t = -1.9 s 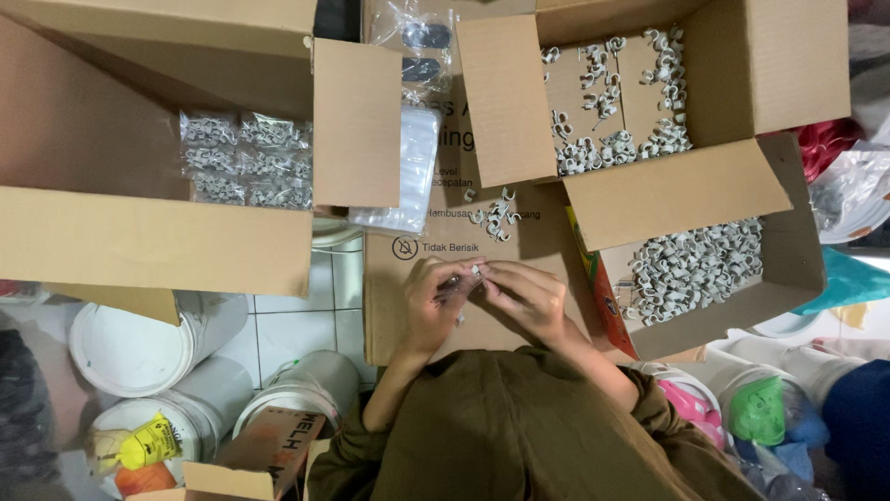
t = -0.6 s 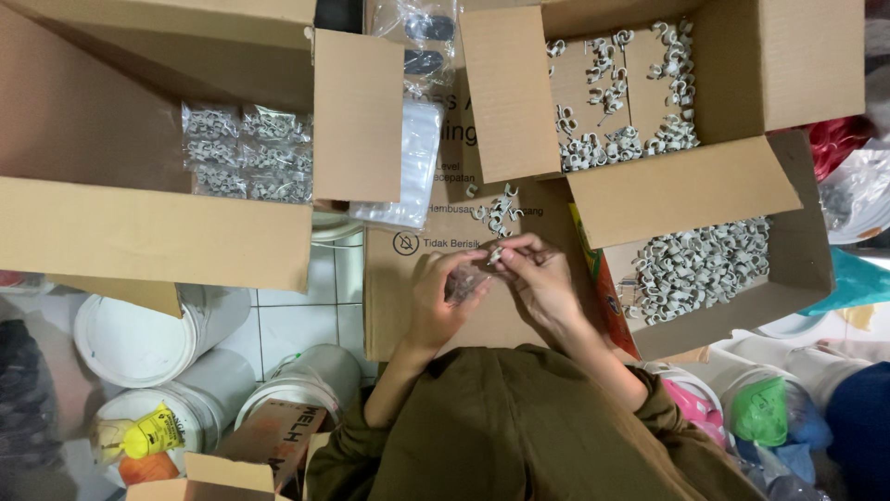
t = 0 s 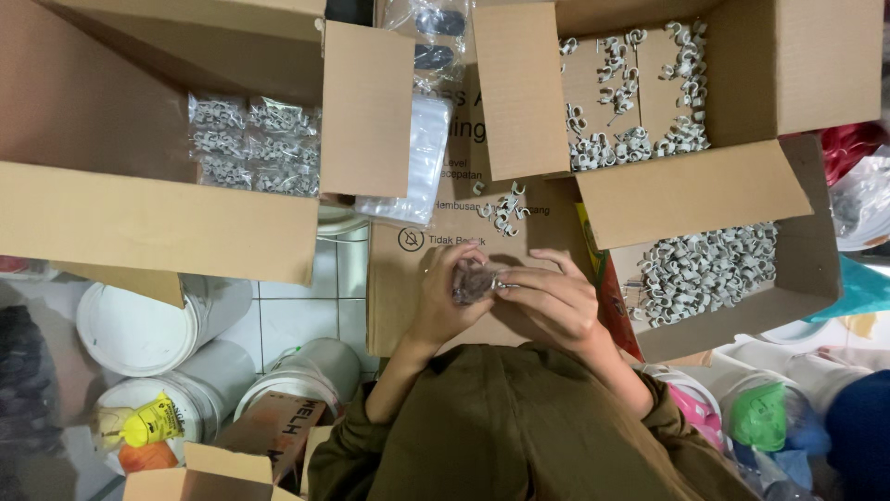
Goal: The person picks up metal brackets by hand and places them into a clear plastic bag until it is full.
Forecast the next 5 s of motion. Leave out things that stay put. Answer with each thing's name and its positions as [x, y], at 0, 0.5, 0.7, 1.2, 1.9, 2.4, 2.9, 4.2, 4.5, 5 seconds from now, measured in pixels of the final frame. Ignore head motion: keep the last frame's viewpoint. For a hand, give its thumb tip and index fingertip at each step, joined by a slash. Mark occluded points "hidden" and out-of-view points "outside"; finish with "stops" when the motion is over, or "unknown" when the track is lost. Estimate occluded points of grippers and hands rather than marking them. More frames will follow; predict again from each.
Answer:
small clear bag of clips: [471, 283] [469, 282] [469, 284] [452, 294] [444, 318] [464, 292] [466, 290] [483, 260] [473, 259] [482, 260]
small white clip bracket: [508, 230] [508, 230] [508, 230] [508, 224] [511, 228] [506, 285] [486, 288] hidden hidden hidden
small white clip bracket: hidden hidden hidden hidden hidden [498, 220] [498, 220] [498, 220] [498, 220] [522, 216]
left hand: [493, 295]/[474, 244] [496, 294]/[473, 240] [494, 293]/[471, 241] [476, 306]/[440, 259] [476, 321]/[426, 293] [498, 301]/[451, 253] [501, 309]/[448, 250] [481, 268]/[480, 242] [481, 262]/[477, 243] [496, 271]/[490, 250]
right hand: [507, 293]/[505, 286] [503, 289]/[502, 273] [528, 254]/[526, 244] [509, 233]/[518, 213] [517, 234]/[523, 225] [514, 284]/[515, 275] [500, 310]/[493, 292] [497, 266]/[493, 239] [531, 226]/[531, 205] [516, 223]/[522, 207]

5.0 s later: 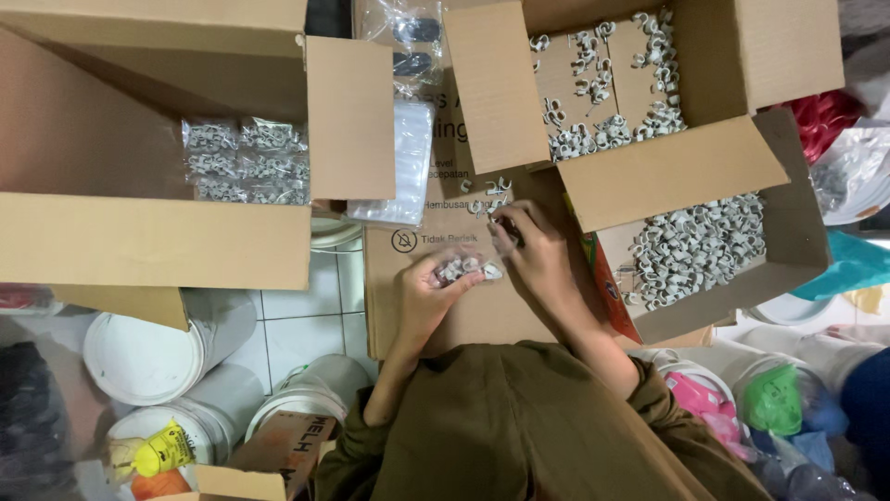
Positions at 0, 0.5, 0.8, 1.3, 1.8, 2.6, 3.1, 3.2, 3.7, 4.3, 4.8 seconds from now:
small white clip bracket: [498, 220] [500, 230] [515, 261] hidden hidden hidden hidden hidden hidden hidden hidden
left hand: [478, 275]/[471, 255] [474, 274]/[464, 254] [471, 279]/[459, 252] [470, 285]/[460, 258] [455, 271]/[459, 261] [456, 303]/[455, 291] [457, 281]/[427, 241] [465, 277]/[436, 231] [495, 299]/[486, 243] [478, 283]/[479, 247] [468, 284]/[463, 264]
right hand: [495, 228]/[499, 212] [510, 237]/[512, 217] [520, 257]/[531, 249] [500, 269]/[503, 239] [485, 252]/[476, 243] [488, 288]/[482, 277] [492, 265]/[491, 255] [494, 263]/[495, 251] [498, 262]/[504, 250] [490, 286]/[481, 251] [492, 262]/[493, 252]

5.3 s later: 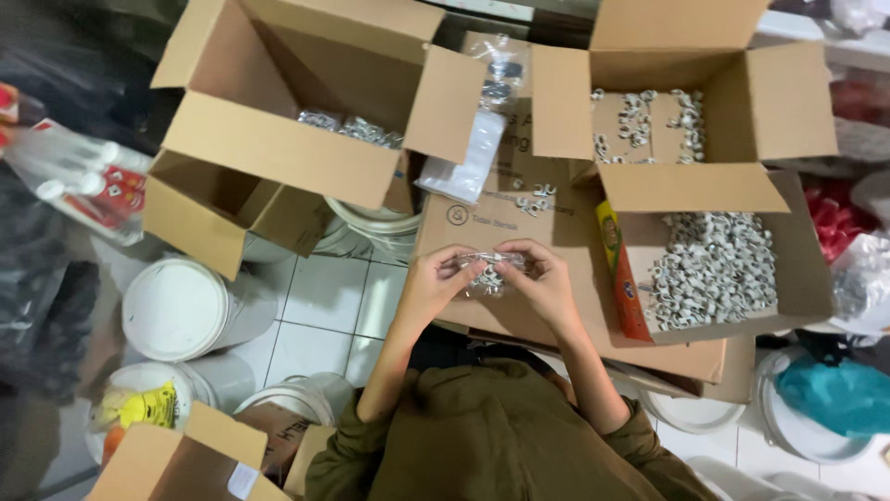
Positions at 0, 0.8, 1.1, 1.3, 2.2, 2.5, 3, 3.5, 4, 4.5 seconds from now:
small clear bag of clips: [485, 273] [223, 82] [258, 32] outside [348, 101] [349, 104] [356, 121] [353, 111] [340, 90] [347, 102]
left hand: [481, 269]/[482, 258] [291, 166]/[302, 159] [233, 97]/[246, 70] [230, 117]/[243, 95] [234, 125]/[258, 113] [230, 123]/[256, 110] [227, 125]/[257, 111] [230, 122]/[256, 110] stops
right hand: [498, 269]/[498, 251] [363, 231]/[368, 209] [343, 120]/[351, 105] [351, 60]/[354, 47] [409, 199]/[408, 201] [417, 195]/[419, 193] [414, 216]/[419, 207] [432, 189]/[439, 179] [421, 178]/[428, 164] [424, 186]/[429, 182]

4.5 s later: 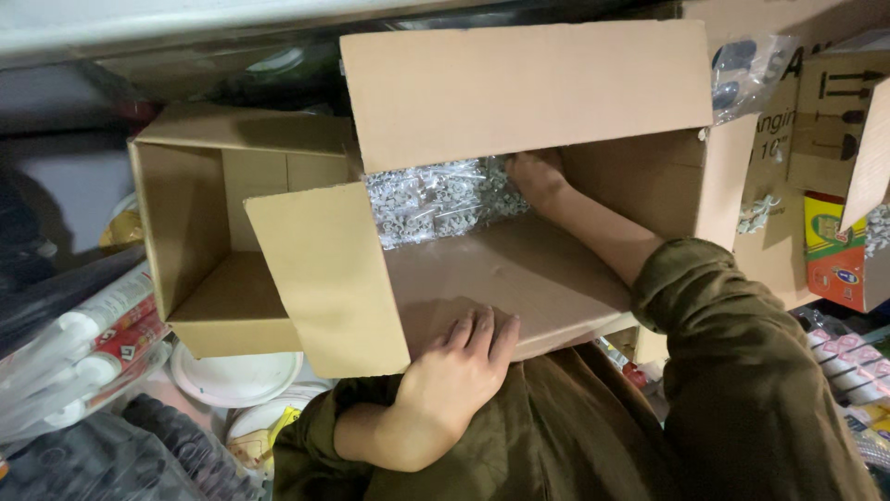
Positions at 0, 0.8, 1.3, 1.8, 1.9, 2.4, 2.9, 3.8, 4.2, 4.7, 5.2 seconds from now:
small clear bag of clips: [499, 184] outside outside outside outside outside outside outside hidden hidden hidden
pack of empty clear plastic bags: outside outside outside outside outside [880, 357] [842, 281] [777, 307] [747, 295] [718, 278] [696, 253]
left hand: [488, 354]/[502, 316] [489, 347]/[504, 311] [505, 368]/[499, 315] [556, 451]/[554, 439] [611, 455]/[610, 444] [724, 306]/[739, 275] [753, 253]/[744, 234] [729, 315]/[735, 293] [729, 320]/[725, 296] [759, 264]/[765, 237] [761, 248]/[772, 217]
right hand: [519, 172]/[516, 161] [545, 177]/[501, 157] [739, 284]/[742, 276] [701, 313]/[700, 302] [706, 323]/[708, 314] [739, 307]/[746, 294] [781, 302]/[786, 288] [751, 257]/[755, 248] [808, 314]/[809, 284] outside [883, 138]/[851, 102]

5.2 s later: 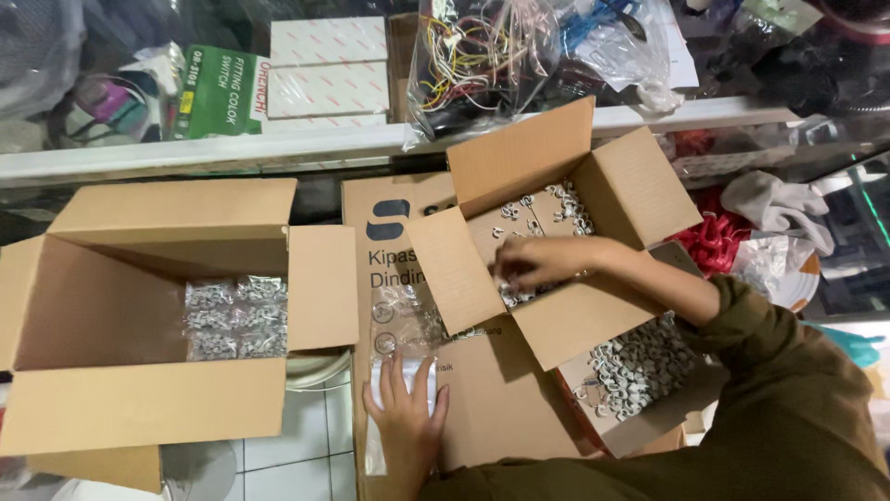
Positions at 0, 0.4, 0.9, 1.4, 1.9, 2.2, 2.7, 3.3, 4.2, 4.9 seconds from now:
pack of empty clear plastic bags: [402, 398] [402, 398] [402, 398] [402, 398] [402, 398] [402, 398] [402, 398] [405, 419] [399, 436] [399, 440]
handful of white clip brackets: hidden [510, 284] [512, 276] [506, 279] [499, 271] [502, 276] [545, 402] [483, 326] [456, 326] [465, 331]
left hand: [444, 389]/[424, 355] [443, 390]/[423, 359] [445, 390]/[424, 359] [446, 392]/[423, 359] [446, 395]/[424, 361] [447, 395]/[424, 362] [449, 400]/[429, 363] [448, 419]/[435, 382] [429, 455]/[432, 423] [430, 459]/[433, 425]
right hand: [513, 294]/[498, 278] [515, 309]/[496, 246] [525, 287]/[508, 274] [516, 299]/[486, 260] [496, 288]/[481, 277] [504, 291]/[508, 278] [546, 415]/[554, 387] [478, 324]/[492, 320] [481, 352]/[466, 329] [476, 374]/[479, 319]

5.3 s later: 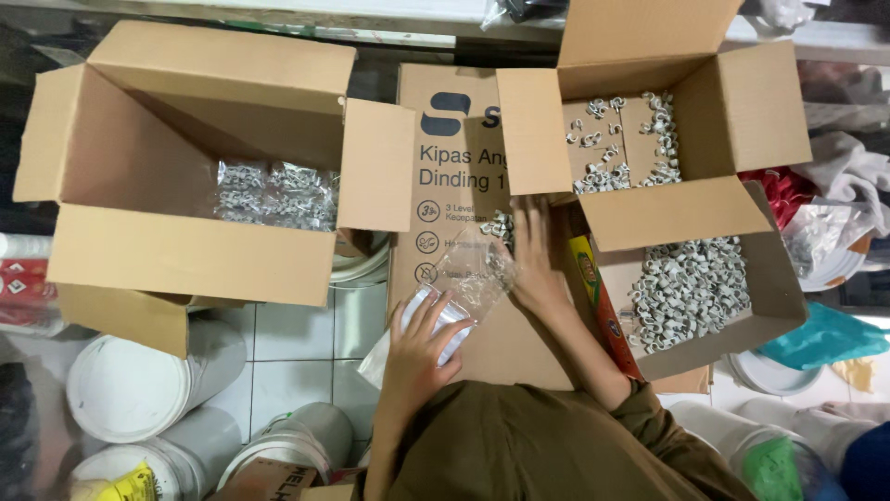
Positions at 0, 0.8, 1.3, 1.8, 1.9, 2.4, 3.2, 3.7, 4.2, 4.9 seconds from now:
pack of empty clear plastic bags: [428, 323] [428, 325] [424, 326] [453, 351] [450, 351] [451, 347] [444, 265] [444, 237] stops
single empty clear plastic bag: hidden hidden hidden hidden hidden [507, 334] [530, 308] [524, 304] [501, 304] [509, 319]
left hand: [456, 352]/[467, 320] [458, 352]/[467, 321] [461, 349]/[411, 293] [466, 403]/[425, 296] [466, 403]/[424, 289] [457, 396]/[445, 303] [470, 291]/[439, 240] [463, 305]/[491, 264] [487, 322]/[455, 272] [512, 316]/[508, 298]
right hand: [487, 245]/[518, 198] [482, 227]/[503, 191] [496, 273]/[502, 259] [521, 401]/[481, 346] [504, 396]/[471, 345] [492, 359]/[482, 340] [583, 295]/[588, 291] [561, 302]/[562, 298] [540, 301]/[538, 282] [534, 312]/[533, 305]

